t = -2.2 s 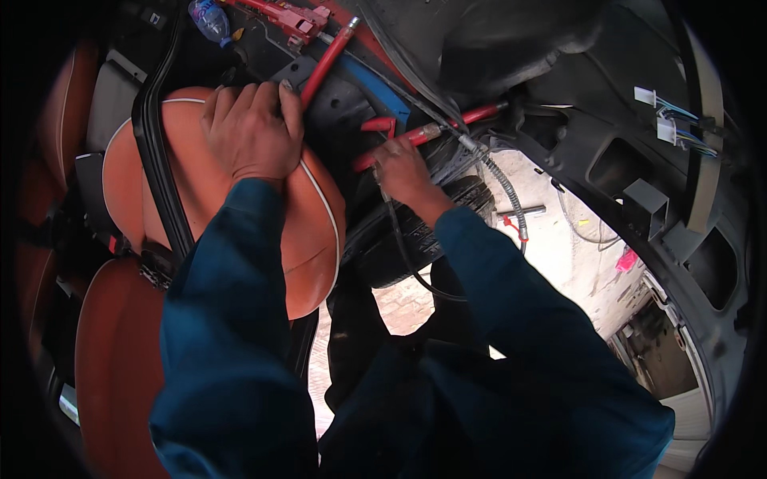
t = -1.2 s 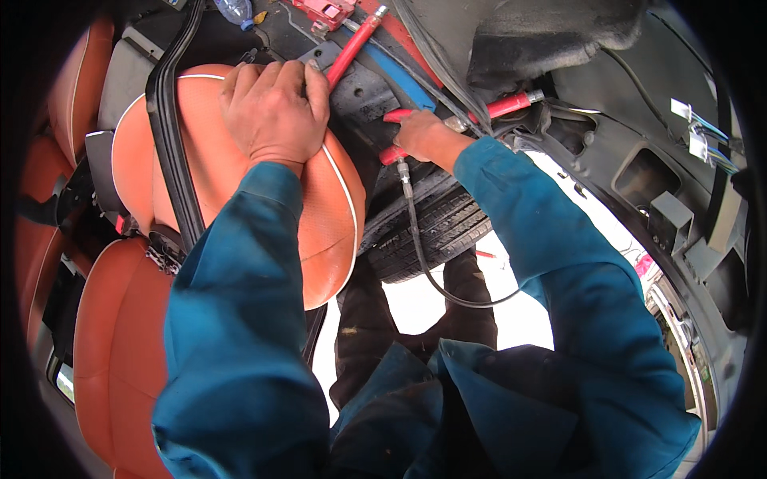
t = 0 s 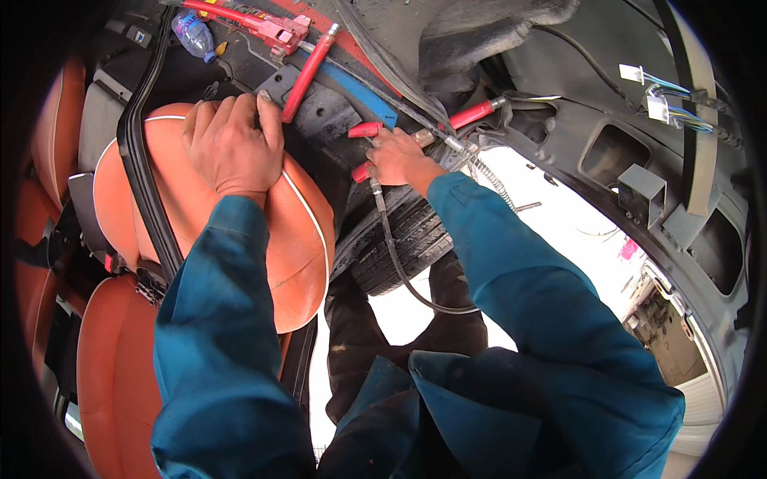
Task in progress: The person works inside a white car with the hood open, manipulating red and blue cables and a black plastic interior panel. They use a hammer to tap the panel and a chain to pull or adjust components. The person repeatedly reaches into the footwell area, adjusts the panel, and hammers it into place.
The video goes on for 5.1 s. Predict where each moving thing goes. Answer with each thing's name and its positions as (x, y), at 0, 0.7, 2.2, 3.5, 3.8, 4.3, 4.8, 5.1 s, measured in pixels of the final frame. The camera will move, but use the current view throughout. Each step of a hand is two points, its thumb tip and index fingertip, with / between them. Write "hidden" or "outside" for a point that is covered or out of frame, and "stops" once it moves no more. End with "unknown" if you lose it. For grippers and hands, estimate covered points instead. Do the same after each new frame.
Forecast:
red hydraulic ram with hose: (425, 137) (423, 136) (427, 136) (440, 132) (442, 131) (442, 134) (273, 135) (273, 135)
right hand: (371, 174)/(379, 162) (371, 168)/(377, 161) (452, 111)/(455, 110) (420, 97)/(430, 105) (419, 96)/(429, 101) (420, 101)/(438, 113) (392, 97)/(402, 104) (283, 71)/(275, 61)

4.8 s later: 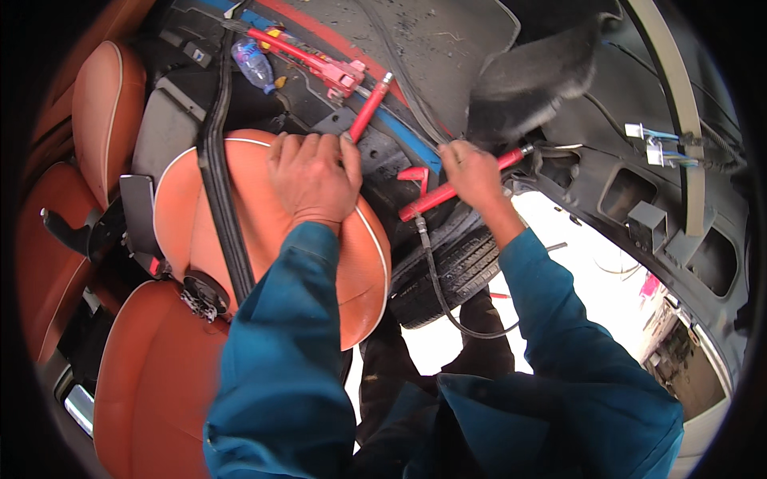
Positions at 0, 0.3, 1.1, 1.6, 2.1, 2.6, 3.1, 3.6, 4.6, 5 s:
red hydraulic hand pump: (314, 63) (314, 63) (299, 56) (298, 58) (288, 52) (295, 52) stops
right hand: (439, 145)/(447, 152) (342, 112)/(334, 102) (317, 88)/(313, 82) (280, 63)/(303, 56) (282, 56)/(302, 55) (288, 54)/(306, 57) (286, 51)/(306, 55) (287, 54)/(307, 58) (277, 64)/(301, 62) (278, 57)/(299, 59)

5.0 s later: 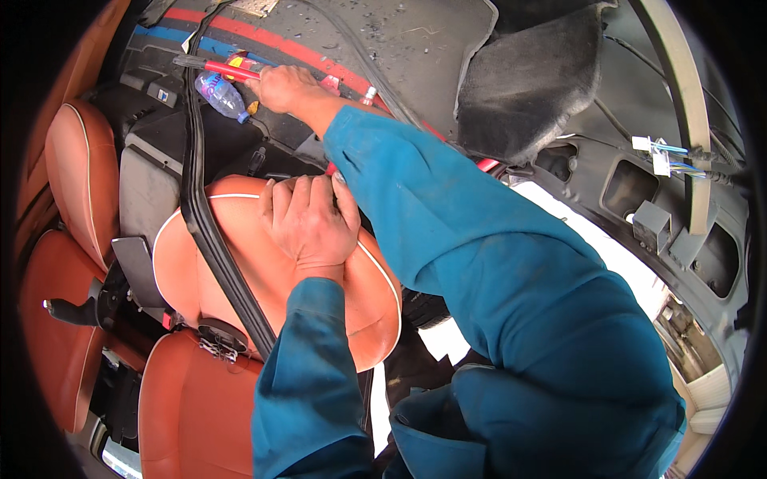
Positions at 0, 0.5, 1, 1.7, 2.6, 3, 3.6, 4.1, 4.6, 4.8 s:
red hydraulic hand pump: (264, 79) (261, 78) (263, 81) (262, 76) (262, 73) (248, 64) (299, 97) (290, 94) (296, 105) (290, 101)
right hand: (245, 85)/(268, 81) (243, 88)/(267, 79) (249, 88)/(270, 83) (242, 82)/(266, 79) (242, 86)/(247, 77) (230, 69)/(252, 71) (287, 102)/(318, 106) (270, 96)/(292, 93) (274, 116)/(296, 103) (274, 118)/(295, 102)

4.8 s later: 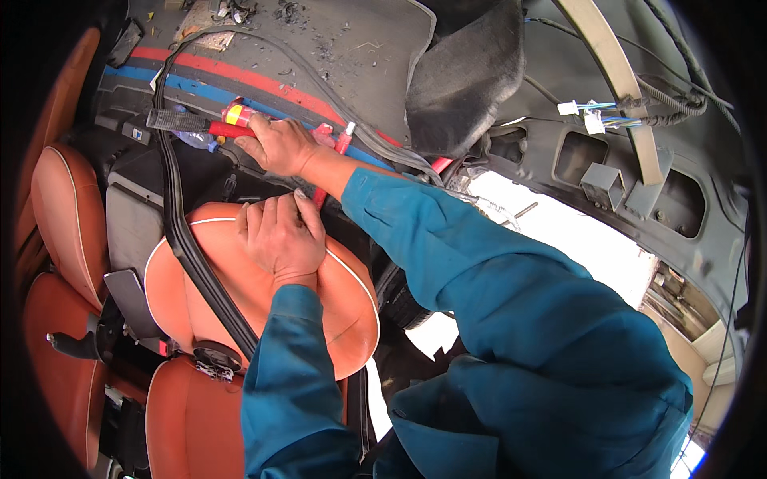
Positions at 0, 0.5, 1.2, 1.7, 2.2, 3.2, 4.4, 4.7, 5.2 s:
red hydraulic hand pump: (253, 128) (252, 123) (253, 129) (250, 120) (252, 125) (250, 131) (289, 149) stops
left hand: (298, 192)/(296, 205) (301, 197)/(299, 206) (301, 193)/(297, 204) (302, 198)/(300, 207) (300, 194)/(298, 202) (301, 194)/(297, 206) (297, 184)/(286, 196) (276, 171)/(253, 166) (443, 294)/(427, 279)
right hand: (240, 146)/(258, 129) (233, 127)/(253, 119) (238, 144)/(257, 127) (231, 126)/(251, 123) (235, 141)/(256, 127) (232, 142)/(249, 124) (290, 161)/(300, 136) (515, 274)/(504, 279) (503, 314)/(504, 312)

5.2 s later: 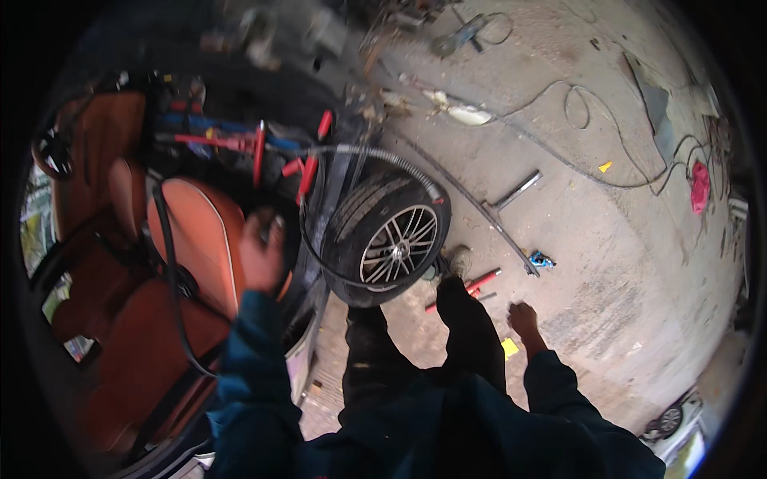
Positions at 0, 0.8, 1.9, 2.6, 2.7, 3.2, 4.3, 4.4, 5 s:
left hand: (276, 219)/(270, 210) (311, 112)/(277, 113) unknown
right hand: (507, 314)/(508, 311) (599, 287)/(594, 295) (629, 49)/(632, 57) outside outside outside outside outside outside

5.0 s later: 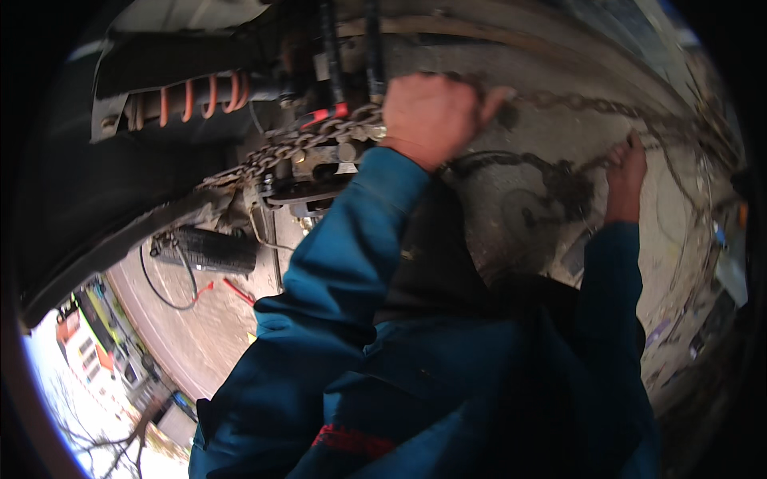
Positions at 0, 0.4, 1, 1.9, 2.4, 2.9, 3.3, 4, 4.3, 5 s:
thin rusty hoist hand chain: (623, 150) (637, 169) (632, 183) (621, 146) (644, 150) (614, 175) (637, 163) (650, 159) (639, 169) (612, 199)
thick rusty hoist load chain: (485, 92) (487, 68) (464, 71) (500, 70) stops
left hand: (501, 97)/(457, 103) (499, 89)/(455, 87) (516, 108)/(501, 95) (631, 141)/(624, 153) (625, 154)/(611, 152) (579, 178)/(572, 169) (564, 174)/(554, 169) (642, 171)/(621, 166) (625, 182)/(609, 177) (547, 253)/(536, 237)
right hand: (630, 130)/(627, 140) (641, 157)/(635, 165) (629, 169)/(621, 171) (586, 161)/(576, 154) (655, 139)/(645, 132) (615, 144)/(609, 156) (656, 145)/(648, 141) (670, 146)/(663, 137) (664, 152)/(654, 147) (630, 174)/(622, 181)

